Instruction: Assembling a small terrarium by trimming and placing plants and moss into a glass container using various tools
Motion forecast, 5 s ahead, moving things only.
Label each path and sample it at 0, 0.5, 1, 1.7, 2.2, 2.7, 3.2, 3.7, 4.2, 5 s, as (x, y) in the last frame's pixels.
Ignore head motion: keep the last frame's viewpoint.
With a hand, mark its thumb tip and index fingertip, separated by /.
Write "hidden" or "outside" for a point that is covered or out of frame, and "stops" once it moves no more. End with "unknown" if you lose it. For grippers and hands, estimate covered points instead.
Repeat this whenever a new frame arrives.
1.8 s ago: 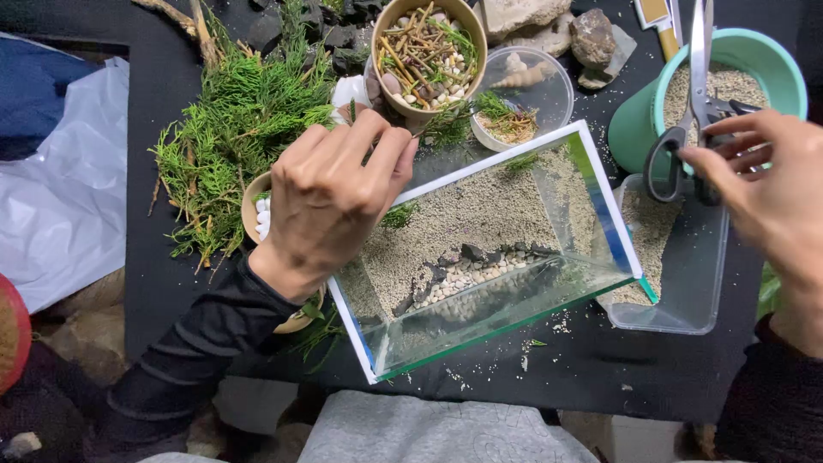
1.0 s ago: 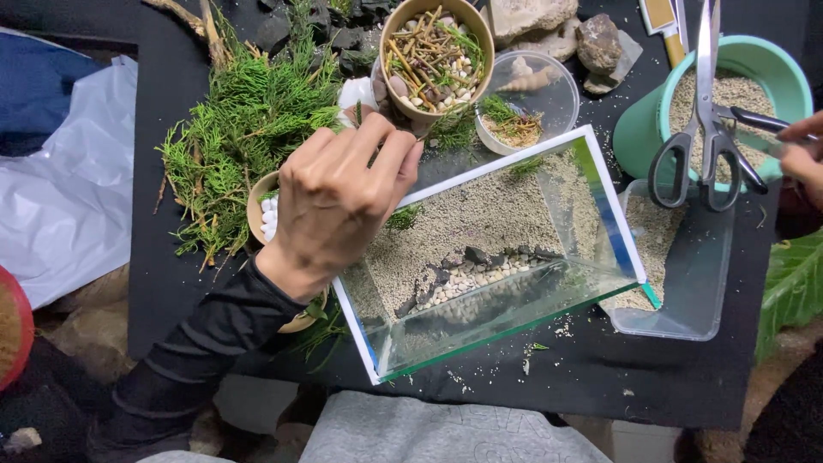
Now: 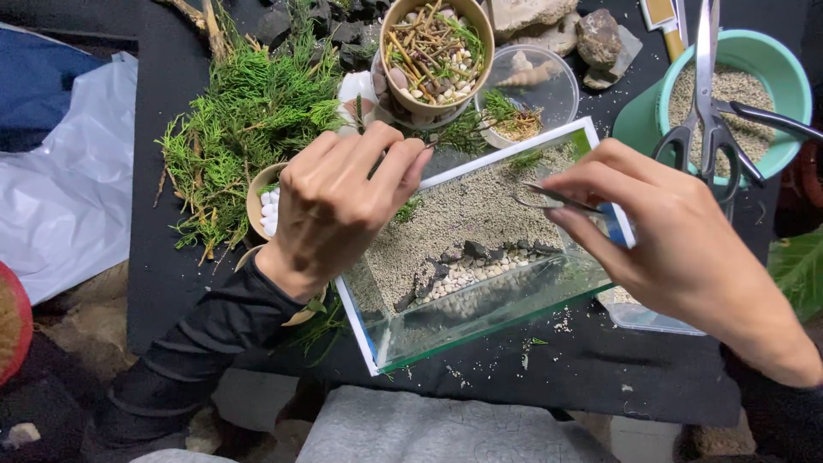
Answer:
curved metal tweezers: (561, 198) (536, 163) (533, 158) (531, 160) hidden hidden hidden hidden hidden hidden
small green conifer sprig: (460, 131) (456, 133) (454, 136) (482, 166) (446, 189) (426, 202) stops
left hand: (426, 146)/(410, 157) (426, 147)/(413, 155) (426, 150)/(412, 159) (439, 175)/(415, 158) (360, 198)/(435, 137) (373, 197)/(426, 139) (354, 202)/(426, 141) (355, 202)/(425, 143) stops
right hand: (552, 222)/(543, 189) (533, 182)/(522, 155) (520, 174)/(510, 148) (551, 174)/(534, 163) (511, 201)/(508, 195) (489, 211)/(487, 194) (492, 216)/(479, 197) (479, 221)/(471, 202) (487, 226)/(471, 210) (476, 227)/(469, 220)

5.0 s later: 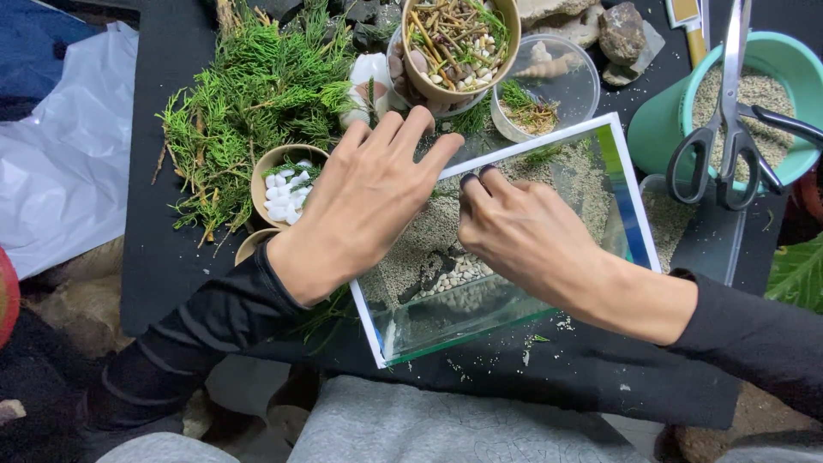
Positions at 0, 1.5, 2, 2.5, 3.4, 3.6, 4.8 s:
left hand: (374, 188)/(446, 135) (390, 191)/(452, 129) (392, 187)/(448, 132) (385, 187)/(448, 130) (390, 181)/(447, 131) (384, 183)/(447, 131) (432, 197)/(429, 104)
right hand: (491, 219)/(485, 212) (530, 219)/(516, 205) (502, 213)/(486, 212) (483, 213)/(474, 217) (492, 214)/(467, 216) (480, 221)/(464, 221) (559, 212)/(509, 190)

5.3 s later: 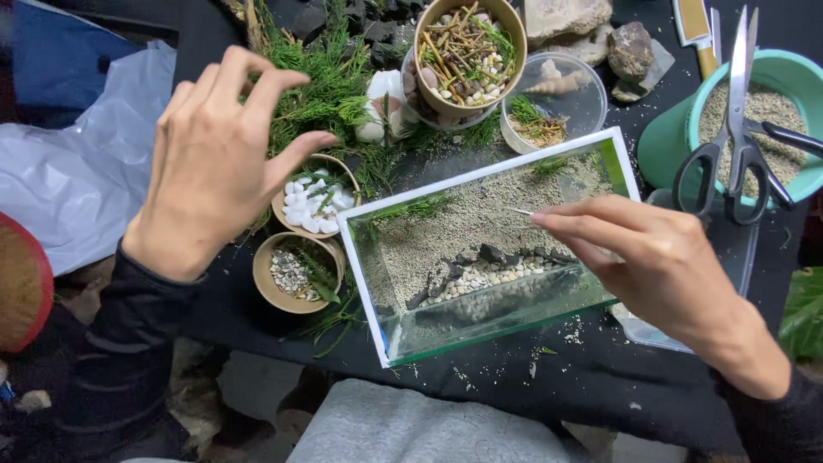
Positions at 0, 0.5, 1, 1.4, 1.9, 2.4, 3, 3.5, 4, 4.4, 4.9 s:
curved metal tweezers: (530, 213) (535, 207) (531, 210) (531, 211) (531, 212) (598, 198) (803, 148) (776, 145) (767, 139) (799, 137) (751, 120)
conifer branch with brown stem: hidden hidden (247, 169) (249, 161) (249, 122) (377, 68) (535, 135) (531, 140) (529, 141) (525, 142) (515, 143)
left hand: (332, 143)/(296, 81) (266, 171)/(253, 154) (248, 191)/(231, 178) (224, 165)/(215, 166) (170, 136)/(149, 130) (326, 68)/(311, 70) (474, 129)/(451, 136) (461, 128)/(454, 135) (464, 137)/(452, 138) (465, 144)/(450, 138) (445, 135)/(441, 139)
right hand: (563, 242)/(539, 218) (557, 229)/(536, 215) (560, 227)/(539, 216) (563, 228)/(540, 216) (561, 229)/(542, 219) (603, 214)/(599, 158) (810, 170)/(819, 152) (777, 153)/(779, 140) (767, 141)/(760, 128) (802, 138)/(785, 124) (740, 111)/(733, 114)

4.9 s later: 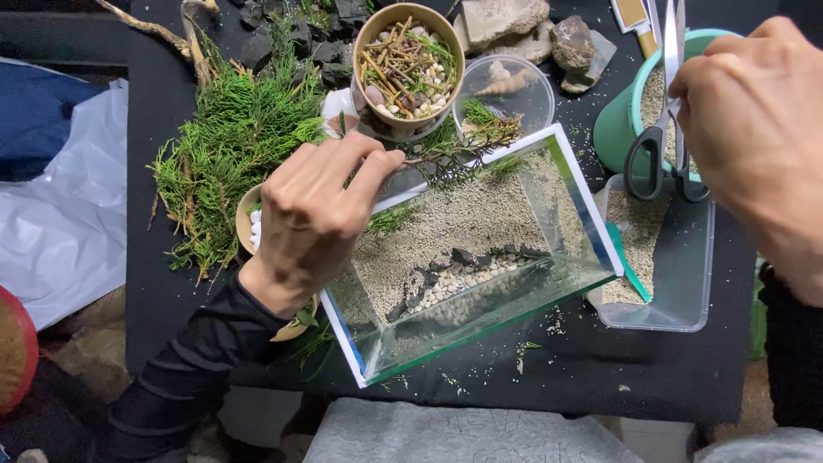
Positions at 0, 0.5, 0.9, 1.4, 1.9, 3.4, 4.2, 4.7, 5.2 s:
curved metal tweezers: (700, 98) (656, 88) stops
black-handled cutting pliers: (721, 120) (722, 120) (722, 121) (747, 114) hidden (617, 83) (606, 70) (575, 103) (576, 83)
conifer branch with brown stem: (463, 153) (464, 153) (467, 150) (459, 146) (457, 147) (457, 144) (451, 145) (453, 170) (455, 167)
left hand: (394, 152)/(390, 157) (406, 160)/(394, 159) (405, 155)/(396, 156) (397, 146)/(385, 156) (391, 147)/(387, 152) (395, 157)/(382, 164) (436, 209)/(446, 102) (467, 189)/(456, 163) (474, 192)/(460, 165)
right hand: (683, 92)/(678, 96) (674, 97)/(681, 47) (723, 141)/(731, 105) (781, 115)/(771, 94) unknown

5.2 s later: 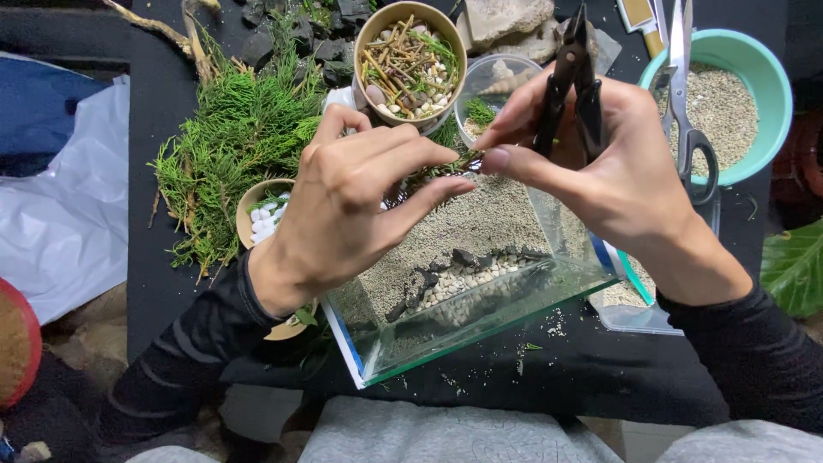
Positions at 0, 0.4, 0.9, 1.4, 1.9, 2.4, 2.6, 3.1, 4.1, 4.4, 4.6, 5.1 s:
black-handled cutting pliers: (574, 80) (575, 79) (589, 134) (531, 178) (518, 177) (497, 169) (490, 170) (479, 168) (463, 159) (461, 157) (457, 149) (435, 130)
conifer branch with brown stem: (450, 165) (446, 160) (414, 172) (416, 174) (415, 170) (417, 181) (416, 181) (424, 182) (429, 170) (428, 170) (429, 154) (415, 136)
left hand: (470, 191)/(456, 163) (454, 174)/(448, 169) (443, 170)/(434, 168) (445, 174)/(433, 172) (440, 168)/(432, 166) (436, 182)/(431, 173) (439, 181)/(431, 172) (435, 181)/(427, 168) (420, 151)/(418, 156) (415, 149)/(417, 155) (416, 141)/(413, 143) (386, 130)/(388, 132)
right hand: (482, 159)/(499, 132) (487, 154)/(491, 129) (512, 155)/(523, 131) (507, 200)/(528, 156) (495, 198)/(510, 155) (542, 119)/(523, 114) (530, 124)/(521, 120) (524, 122)/(532, 142) (508, 120)/(529, 156) (505, 122)/(529, 152) (505, 105)/(523, 139) (477, 99)/(481, 94)

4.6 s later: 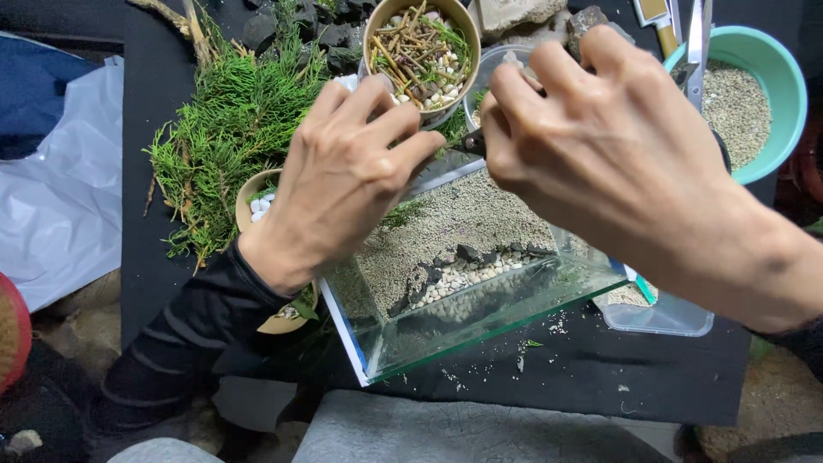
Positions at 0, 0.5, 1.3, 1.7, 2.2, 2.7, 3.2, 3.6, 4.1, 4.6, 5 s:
black-handled cutting pliers: (475, 143) (449, 122) (516, 111) (516, 126) (514, 126) (499, 123) (487, 124) (484, 128) (481, 131) stops
conifer branch with brown stem: (444, 147) (428, 127) (423, 118) (434, 114) (436, 114) (436, 121) (434, 122) (433, 126) stops
left hand: (431, 133)/(427, 135) (397, 121)/(400, 123) (403, 124)/(395, 119) (424, 119)/(408, 118) (427, 121)/(414, 120) (420, 119)/(416, 124) (422, 121)/(417, 120) (420, 122)/(414, 123) (421, 125)/(419, 123) (422, 132)/(417, 125) (418, 119)/(413, 119)
right hand: (527, 98)/(545, 134) (494, 90)/(498, 86) (518, 124)/(519, 80) (489, 158)/(504, 105) (484, 156)/(492, 105) (477, 128)/(517, 81) (522, 87)/(526, 86) (547, 97)/(533, 97) (542, 85)/(534, 105) (497, 128)/(536, 125) (515, 105)/(533, 118)

